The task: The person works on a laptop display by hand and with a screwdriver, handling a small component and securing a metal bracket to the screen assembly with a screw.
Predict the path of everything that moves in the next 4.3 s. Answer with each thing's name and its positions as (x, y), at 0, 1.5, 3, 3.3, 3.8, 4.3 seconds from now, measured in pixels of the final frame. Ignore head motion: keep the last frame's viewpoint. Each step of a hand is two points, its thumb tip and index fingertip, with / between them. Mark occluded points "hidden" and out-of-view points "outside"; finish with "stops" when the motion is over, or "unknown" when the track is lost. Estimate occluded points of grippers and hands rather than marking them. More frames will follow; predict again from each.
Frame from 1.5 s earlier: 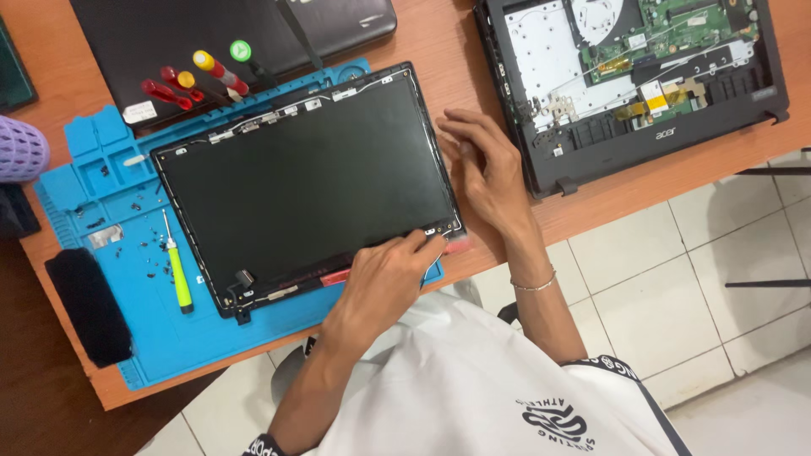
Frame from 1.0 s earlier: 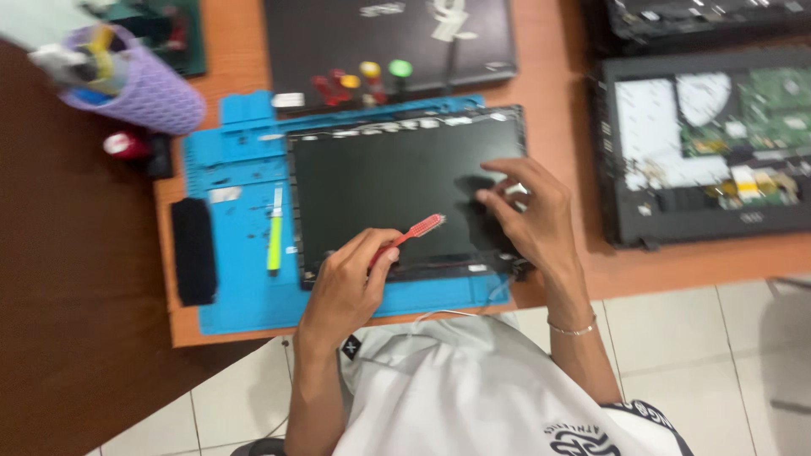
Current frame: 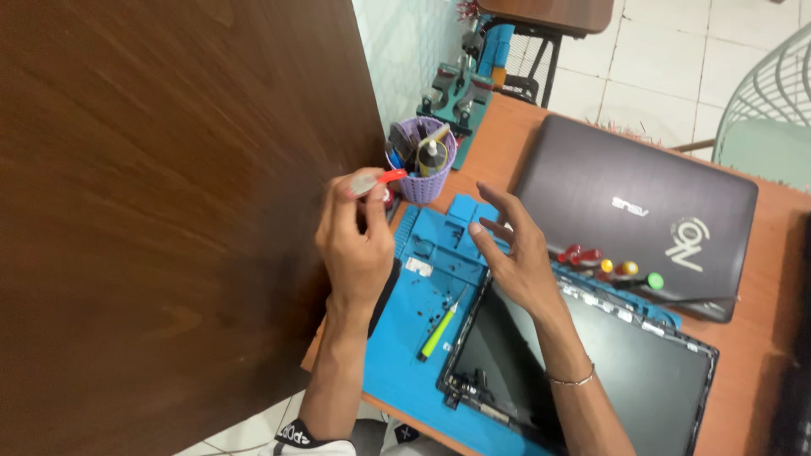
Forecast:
red toothbrush: (380, 180) (390, 169) (404, 160) stops
laptop screen assembly: (583, 374) (583, 374) (568, 356) (563, 355) (566, 354) (557, 358)
left hand: (379, 182)/(377, 176) (385, 193)/(385, 158) (473, 299)/(468, 282) (473, 305)/(467, 287) (477, 311)/(471, 294) (477, 323)/(470, 298)
right hand: (472, 226)/(481, 186) (453, 199)/(453, 149) (669, 389)/(702, 362) (661, 396)/(695, 366) (666, 390)/(703, 358) (671, 407)/(701, 375)

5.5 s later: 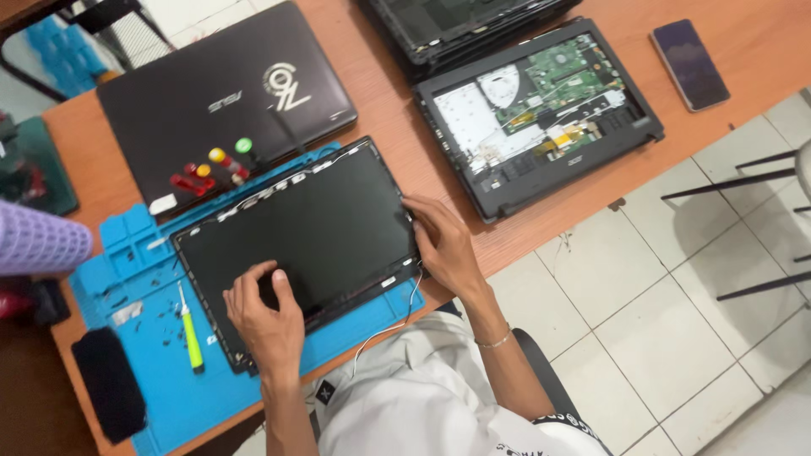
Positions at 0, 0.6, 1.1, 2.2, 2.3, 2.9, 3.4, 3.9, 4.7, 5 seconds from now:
laptop screen assembly: (302, 247) (276, 250) stops
metal hinge bracket with long rail: (488, 153) (488, 153) (488, 153) (465, 158) (464, 157) (427, 173) (332, 231) (245, 316) (226, 346) (224, 346)
left hand: (279, 274)/(273, 269) (389, 209)/(388, 198) (446, 168)/(438, 149) (439, 152)/(437, 156) (435, 151)/(434, 153) (395, 183)/(398, 178) (303, 252)/(305, 246) (229, 342)/(228, 331) (222, 375)/(225, 375) (223, 374)/(225, 374)
right hand: (417, 223)/(406, 201) (508, 167)/(510, 156) (518, 140)/(523, 118) (504, 140)/(507, 119) (502, 138)/(505, 116) (486, 126)/(493, 96) (388, 145)/(406, 90) (259, 223)/(256, 171) (209, 304)/(189, 282) (206, 312)/(183, 287)

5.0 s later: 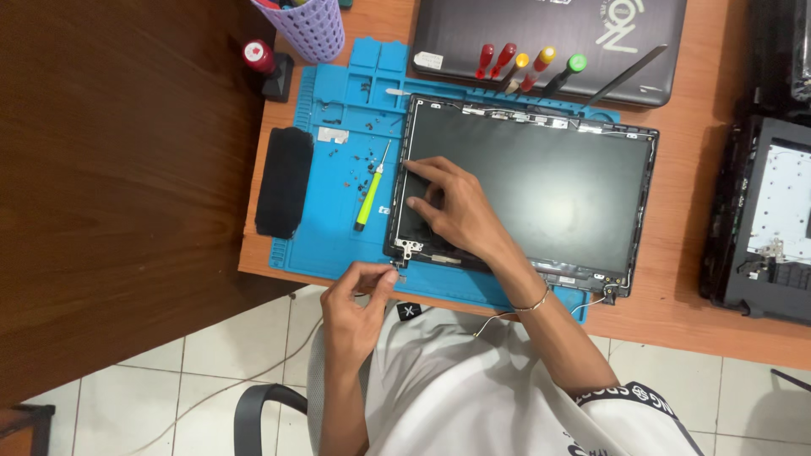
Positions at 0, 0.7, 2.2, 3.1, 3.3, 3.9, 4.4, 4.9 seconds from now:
left hand: (392, 272)/(388, 271) (390, 269)/(383, 263) (380, 251)/(379, 243) (396, 285)/(395, 260) stops
right hand: (411, 205)/(406, 165) (408, 210)/(403, 167) (424, 260)/(414, 248) stops

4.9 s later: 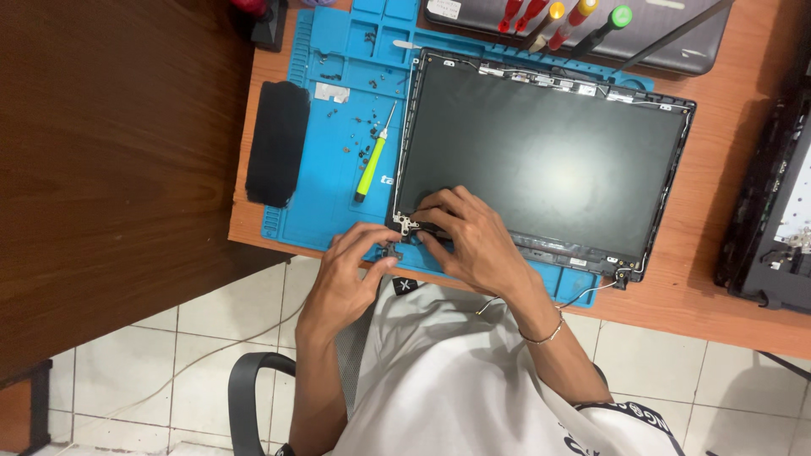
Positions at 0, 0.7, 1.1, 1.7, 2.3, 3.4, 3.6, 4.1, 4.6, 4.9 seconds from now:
left hand: (394, 259)/(396, 237) (391, 258)/(396, 240) (393, 248)/(397, 235) (396, 241)/(397, 230) (390, 228)/(390, 211) (395, 190)/(391, 174) (397, 172)/(394, 160) (404, 122)/(397, 130) (409, 123)/(402, 124) (410, 113)/(405, 109)

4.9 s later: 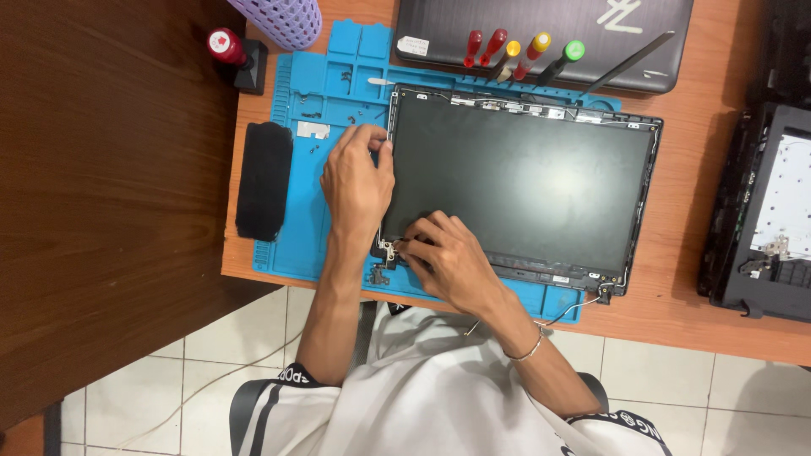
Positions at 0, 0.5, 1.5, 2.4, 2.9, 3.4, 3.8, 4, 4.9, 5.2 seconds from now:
lime-green screwdriver: hidden hidden hidden (342, 186) (343, 181) (324, 185) (231, 181) (209, 177) (218, 177) (212, 178)
left hand: (386, 142)/(382, 138) (390, 144)/(387, 129) (390, 145)/(393, 133) (362, 198)/(349, 198) (360, 200)/(353, 197) (352, 197)/(343, 197) (279, 189)/(278, 186) (264, 185)/(258, 181) (265, 172)/(277, 177) (262, 178)/(272, 177)
right hand: (409, 258)/(403, 254) (409, 258)/(403, 252) (412, 256)/(403, 252) (406, 263)/(396, 251) (402, 261)/(396, 252) (395, 256)/(392, 249) (379, 208)/(375, 190) (366, 197)/(362, 175) (346, 190)/(339, 177) (344, 192)/(337, 182)

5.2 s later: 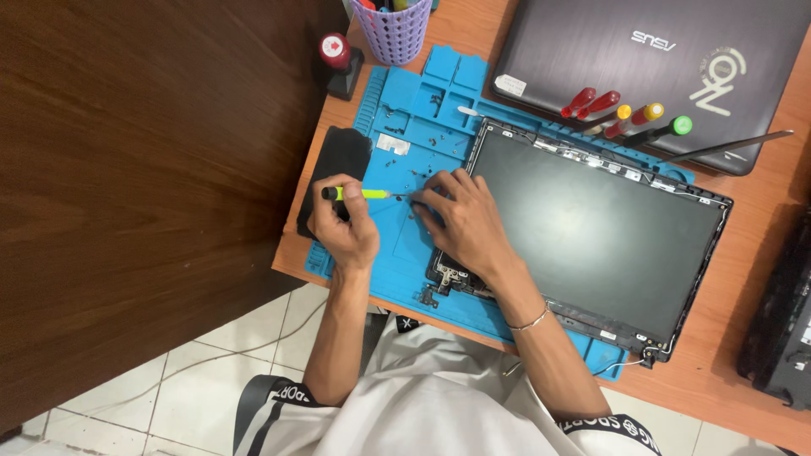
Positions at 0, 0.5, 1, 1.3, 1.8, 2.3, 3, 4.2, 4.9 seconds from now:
lime-green screwdriver: (362, 194) (362, 193) (361, 194) (369, 196) (368, 197) (378, 198) (378, 197) (377, 200) (421, 266)
tiny screw: hidden hidden hidden hidden hidden hidden (421, 206) (422, 205) (447, 278)
left hand: (350, 183)/(355, 183) (345, 182)/(351, 182) (346, 184)/(352, 184) (360, 182)/(363, 187) (352, 182)/(360, 186) (369, 182)/(371, 185) (368, 185)/(372, 187) (367, 187)/(371, 188) (439, 265)/(425, 258)
right hand: (420, 211)/(416, 200) (419, 204)/(419, 195) (436, 210)/(435, 189) (428, 215)/(428, 201) (429, 218)/(428, 204) (431, 220)/(426, 209) (429, 219)/(426, 207) (426, 217)/(429, 206) (464, 289)/(462, 276)

